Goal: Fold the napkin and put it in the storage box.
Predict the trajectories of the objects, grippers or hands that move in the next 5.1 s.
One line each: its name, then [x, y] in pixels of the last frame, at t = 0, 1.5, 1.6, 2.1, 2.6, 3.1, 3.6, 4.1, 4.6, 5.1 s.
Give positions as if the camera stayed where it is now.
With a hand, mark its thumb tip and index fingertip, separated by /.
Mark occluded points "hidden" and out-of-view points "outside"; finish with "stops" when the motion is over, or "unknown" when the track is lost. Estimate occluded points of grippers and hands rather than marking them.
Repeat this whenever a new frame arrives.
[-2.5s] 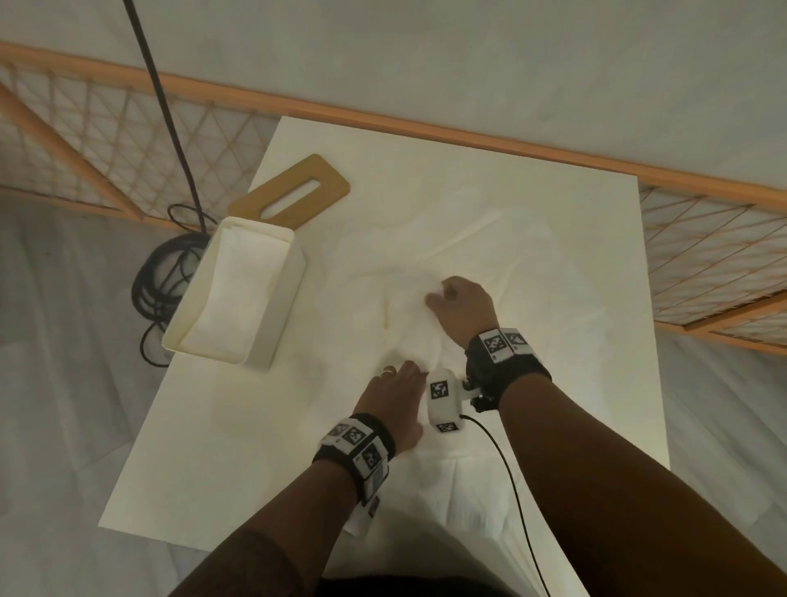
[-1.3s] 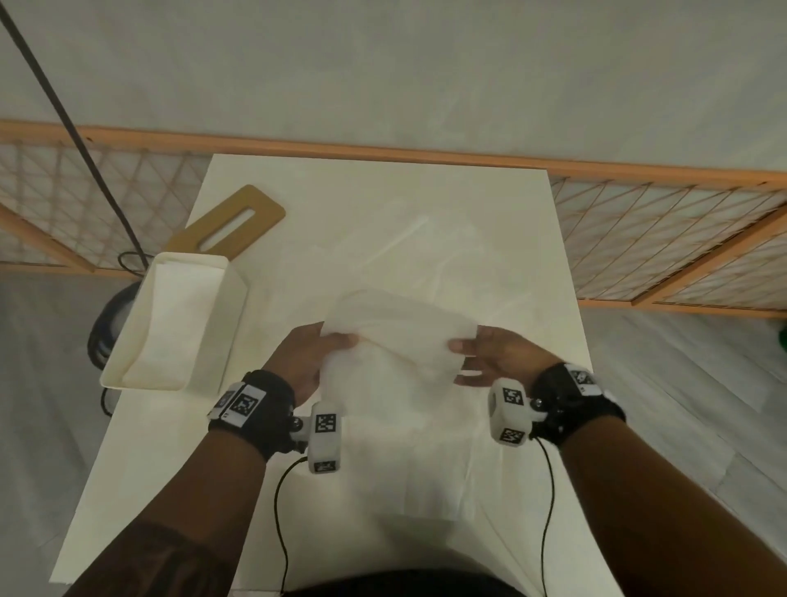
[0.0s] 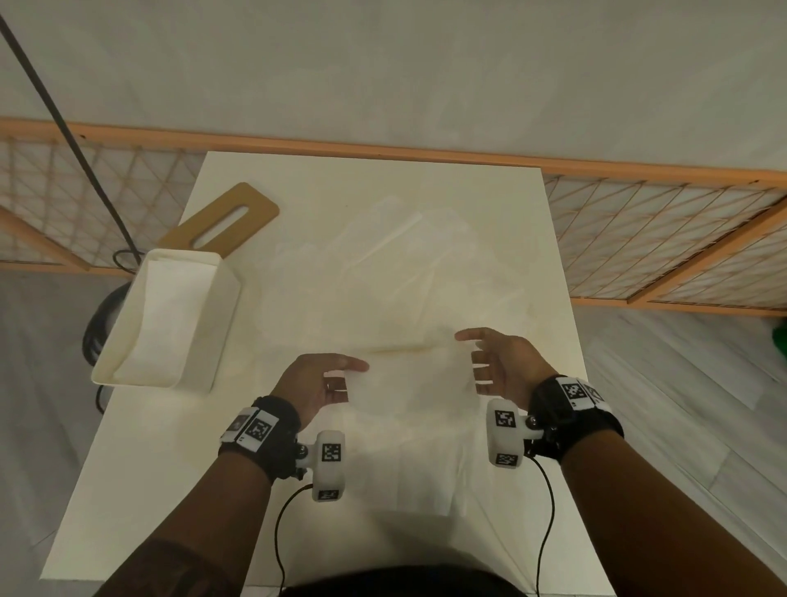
white paper napkin: [412, 382] [393, 394] [389, 393] [351, 401] [351, 401] [351, 401] [351, 401] [351, 401] [351, 401] hidden
white paper napkin: hidden hidden hidden hidden [337, 350] [313, 348] [382, 306] [407, 322] [420, 359] [414, 403]
left hand: [344, 368]/[364, 370] [361, 414]/[360, 404] [360, 416]/[360, 405] [330, 378]/[323, 360] [325, 359]/[316, 350] [353, 334]/[344, 320] [347, 304]/[361, 324] [353, 314]/[364, 303] [344, 344]/[369, 341] [359, 406]/[364, 398]
right hand: [475, 342]/[454, 343] [454, 374]/[458, 362] [453, 374]/[457, 362] [428, 368]/[426, 350] [394, 384]/[391, 352] [349, 351]/[362, 308] [437, 292]/[431, 287] [459, 320]/[449, 309] [487, 341]/[461, 332] [458, 399]/[444, 376]

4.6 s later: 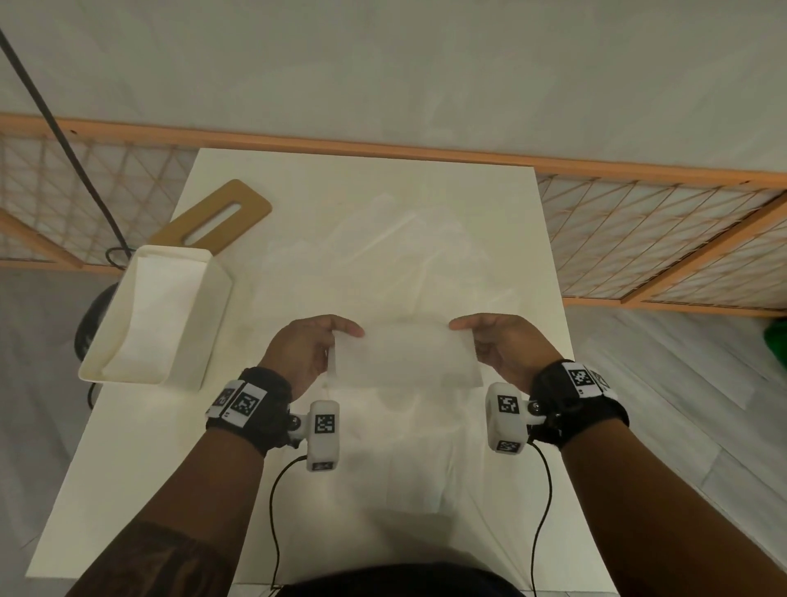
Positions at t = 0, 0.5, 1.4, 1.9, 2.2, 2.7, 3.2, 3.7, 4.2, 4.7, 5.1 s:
white paper napkin: [405, 354] [399, 399] [374, 384] [374, 384] [374, 384] [374, 384] [374, 384] [374, 384] [374, 384] [374, 384] hidden
white paper napkin: hidden hidden [362, 339] [359, 323] [363, 308] [408, 258] [402, 316] [387, 362] [390, 356] [378, 328] [404, 347]
left hand: [334, 341]/[359, 338] [349, 403]/[354, 395] [353, 407]/[361, 374] [358, 395]/[365, 366] [358, 394]/[368, 367] [359, 396]/[367, 368] [359, 393]/[366, 366] [350, 378]/[354, 354] [348, 312]/[342, 282] [330, 307]/[335, 300] [341, 325]/[340, 323]
right hand: [477, 338]/[451, 330] [449, 397]/[434, 374] [388, 358]/[393, 355] [395, 322]/[397, 321] [411, 292]/[413, 296] [481, 218]/[470, 216] [445, 297]/[451, 303] [415, 319]/[441, 324] [433, 339]/[468, 299] [436, 327]/[433, 322] [462, 318]/[456, 306]

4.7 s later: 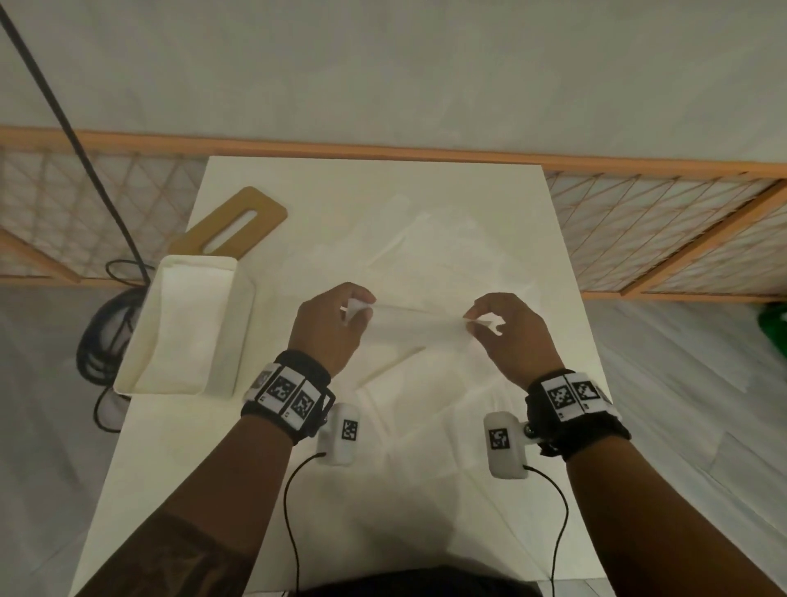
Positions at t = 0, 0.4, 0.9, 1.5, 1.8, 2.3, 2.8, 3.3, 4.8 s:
white paper napkin: [416, 327] [447, 345] [457, 398] [432, 383] [440, 373] [453, 372] [400, 366] [391, 372] [162, 270]
left hand: [367, 309]/[372, 302] [382, 326]/[382, 323] [400, 382]/[399, 384] [391, 386]/[385, 371] [437, 380]/[412, 349] [435, 372]/[426, 352] [389, 378]/[370, 352] [365, 368]/[368, 345] [130, 328]/[136, 313]
right hand: [471, 324]/[469, 319] [500, 313]/[495, 302] [494, 355]/[498, 334] [463, 337]/[460, 325] [463, 340]/[462, 323] [492, 346]/[508, 338] [418, 366]/[420, 373] [395, 360]/[415, 359] [197, 293]/[169, 272]

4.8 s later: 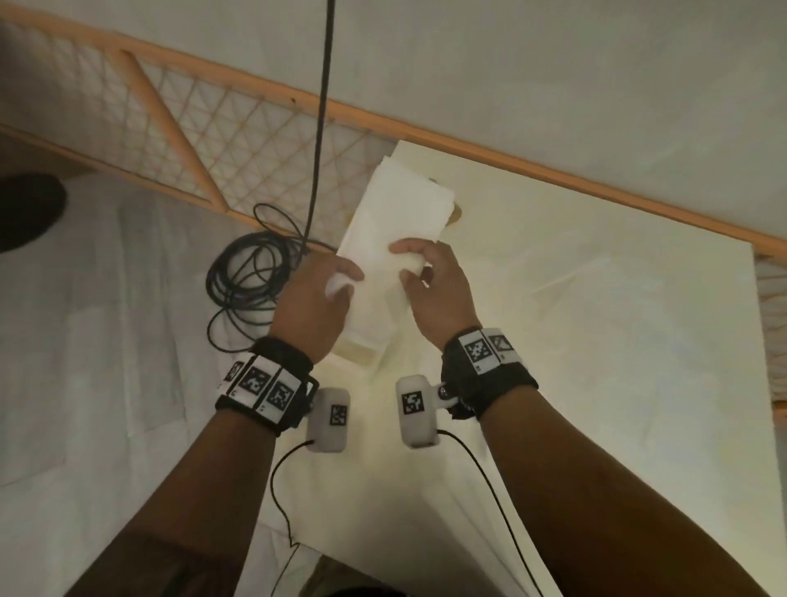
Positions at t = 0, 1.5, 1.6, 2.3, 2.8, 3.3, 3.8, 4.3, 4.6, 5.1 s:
white paper napkin: [387, 246] [364, 302] stops
white paper napkin: hidden hidden [556, 440] [575, 460] [560, 451] [563, 463] [554, 474] [562, 481] stops
white paper napkin: hidden hidden hidden hidden hidden hidden [597, 399] [596, 397] [649, 416] [631, 440]
left hand: [344, 290]/[354, 278] [508, 395]/[514, 376] [529, 427]/[532, 395] [523, 442]/[495, 429] [499, 421]/[497, 416] [489, 432]/[503, 433] [492, 439]/[507, 434] [493, 439]/[509, 439] [499, 436]/[512, 437] [599, 441]/[578, 416]
right hand: [408, 277]/[394, 251] [567, 413]/[585, 396] [575, 447]/[609, 419] [603, 476]/[638, 458] [614, 467]/[609, 465] [616, 488]/[600, 479] [614, 477]/[608, 467] [621, 421]/[629, 427] [682, 449]/[662, 427] [690, 447]/[652, 427]

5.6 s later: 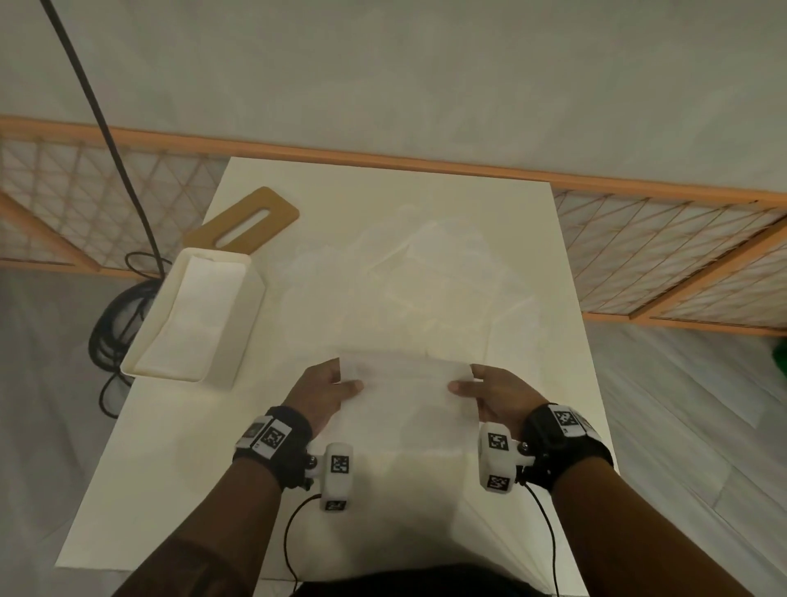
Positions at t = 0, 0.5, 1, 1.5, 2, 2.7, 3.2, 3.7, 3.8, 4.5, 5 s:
white paper napkin: [408, 401] [414, 416] [405, 423] [408, 422] [409, 416] [404, 406] [404, 406] [404, 406] [404, 406] hidden hidden
white paper napkin: hidden hidden hidden [439, 299] [439, 299] [439, 299] [431, 293] [444, 292] [443, 321] [412, 393] [398, 400]
left hand: [361, 384]/[367, 371] [353, 399]/[374, 397] [351, 406]/[361, 383] [364, 408]/[362, 398] [360, 399]/[355, 382] [349, 388]/[354, 375] [351, 389]/[358, 376] [352, 371]/[348, 362] [352, 348]/[349, 353] [379, 403]/[384, 383] [350, 394]/[350, 351]
right hand: [451, 387]/[444, 377] [480, 404]/[458, 398] [455, 418]/[455, 391] [455, 409]/[460, 406] [456, 400]/[459, 407] [468, 364]/[472, 367] [465, 301]/[486, 316] [476, 322]/[467, 311] [482, 335]/[456, 312] [465, 387]/[435, 372] [448, 400]/[438, 388]

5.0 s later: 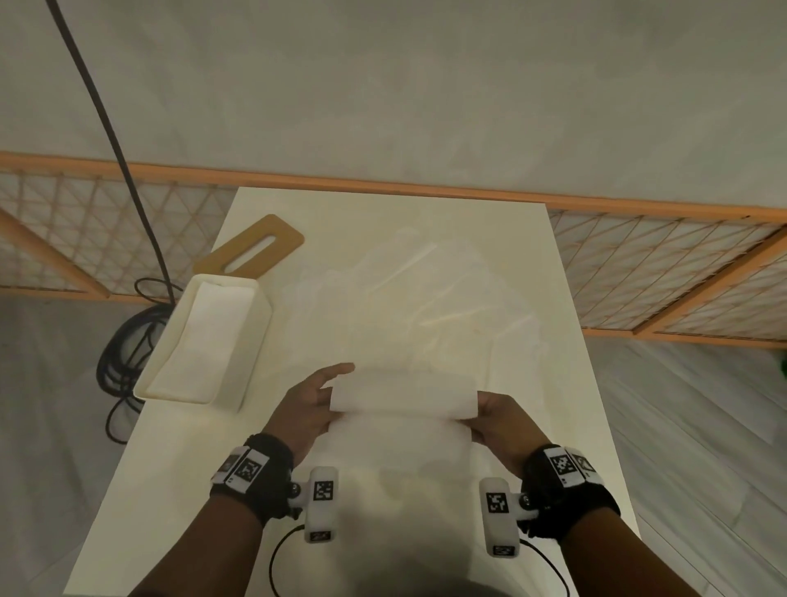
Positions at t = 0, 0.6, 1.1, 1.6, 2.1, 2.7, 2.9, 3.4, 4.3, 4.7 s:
white paper napkin: [402, 418] [407, 437] [403, 429] [408, 418] [408, 423] [388, 443] stops
white paper napkin: hidden hidden hidden hidden hidden hidden [386, 356] [367, 360] [415, 368] [458, 402]
left hand: [355, 414]/[355, 371] [358, 430]/[361, 412] [363, 420]/[365, 397] [362, 404]/[367, 381] [361, 396]/[368, 386] [359, 414]/[362, 389] [367, 423]/[361, 385] [364, 431]/[359, 388] [338, 353]/[350, 367] [384, 373]/[388, 373]
right hand: [451, 418]/[442, 406] [455, 423]/[448, 416] [449, 416]/[443, 395] [455, 395]/[450, 387] [459, 393]/[452, 396] [478, 394]/[480, 386] [473, 384]/[467, 377] [376, 365]/[409, 377] [463, 351]/[455, 342] [471, 356]/[453, 349]

